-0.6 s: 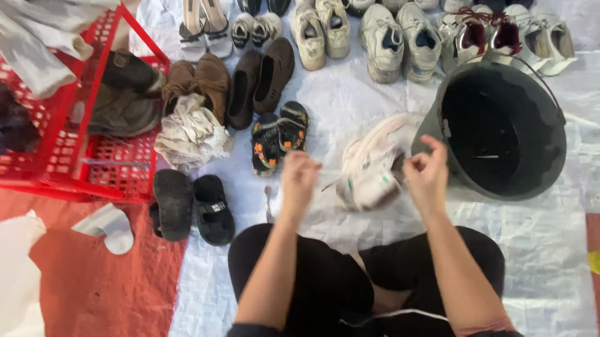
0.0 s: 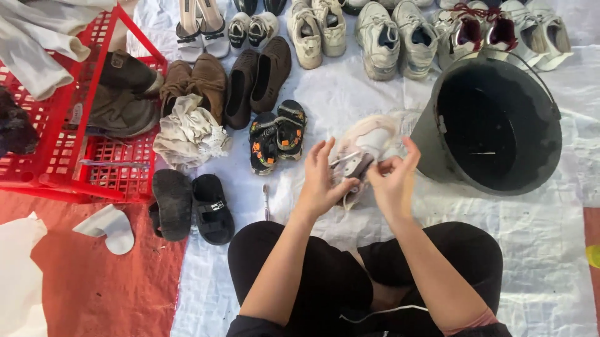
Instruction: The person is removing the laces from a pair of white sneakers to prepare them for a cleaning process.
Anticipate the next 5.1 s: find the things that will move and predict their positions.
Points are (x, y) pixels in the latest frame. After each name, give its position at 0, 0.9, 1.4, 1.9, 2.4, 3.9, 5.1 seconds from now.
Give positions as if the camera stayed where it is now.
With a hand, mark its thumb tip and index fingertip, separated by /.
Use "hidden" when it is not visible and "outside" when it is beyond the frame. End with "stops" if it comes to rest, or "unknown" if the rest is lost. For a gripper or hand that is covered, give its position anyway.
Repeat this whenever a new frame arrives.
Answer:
white and pink sneaker: (362, 159) (338, 156) (305, 160) (306, 157) (324, 166) stops
white shoelace: (352, 170) (328, 160) (385, 282) (466, 241) (403, 172) (260, 169) (237, 148)
white shoelace: (394, 309) (394, 309) (394, 309) (394, 309) (394, 309) (412, 299) (412, 270)
pair of black and orange sandals: (277, 137) (277, 137) (277, 137) (277, 137) (277, 137) (284, 135) (240, 166)
left hand: (358, 183)/(332, 140) (325, 170)/(304, 132) (288, 155)/(281, 134) (291, 157)/(286, 142) (385, 214)/(393, 192) (281, 142)/(273, 134) (261, 158)/(243, 147)
right hand: (375, 169)/(405, 141) (334, 167)/(340, 163) (409, 260)/(414, 280) (505, 221)/(495, 224) (426, 163)/(426, 159) (440, 300)/(427, 298) (440, 256)/(439, 256)

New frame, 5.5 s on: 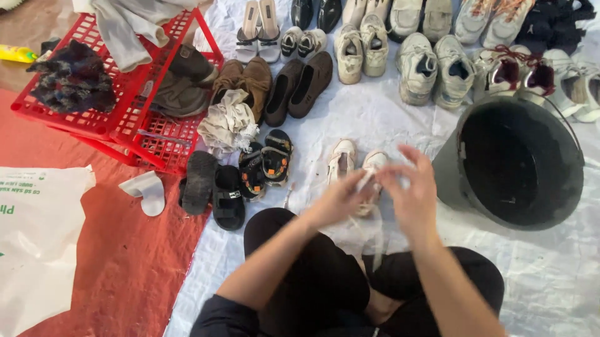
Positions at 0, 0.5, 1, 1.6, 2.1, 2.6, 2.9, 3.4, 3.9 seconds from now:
white shoelace: (371, 201) (255, 154) (258, 171) stops
left hand: (377, 205)/(379, 187) (262, 159)/(257, 158) (496, 290)/(477, 268) (483, 257)/(504, 246) outside/(513, 305) (471, 267)/(486, 254) (367, 36)/(363, 16) (348, 77)/(348, 61) (352, 152)/(353, 147)
right hand: (378, 174)/(381, 175) (515, 28)/(507, 47) (484, 63)/(485, 66) (530, 53)/(527, 54) outside (579, 102)/(569, 99) (371, 234)/(352, 238) (321, 268)/(329, 260) (339, 221)/(341, 220)

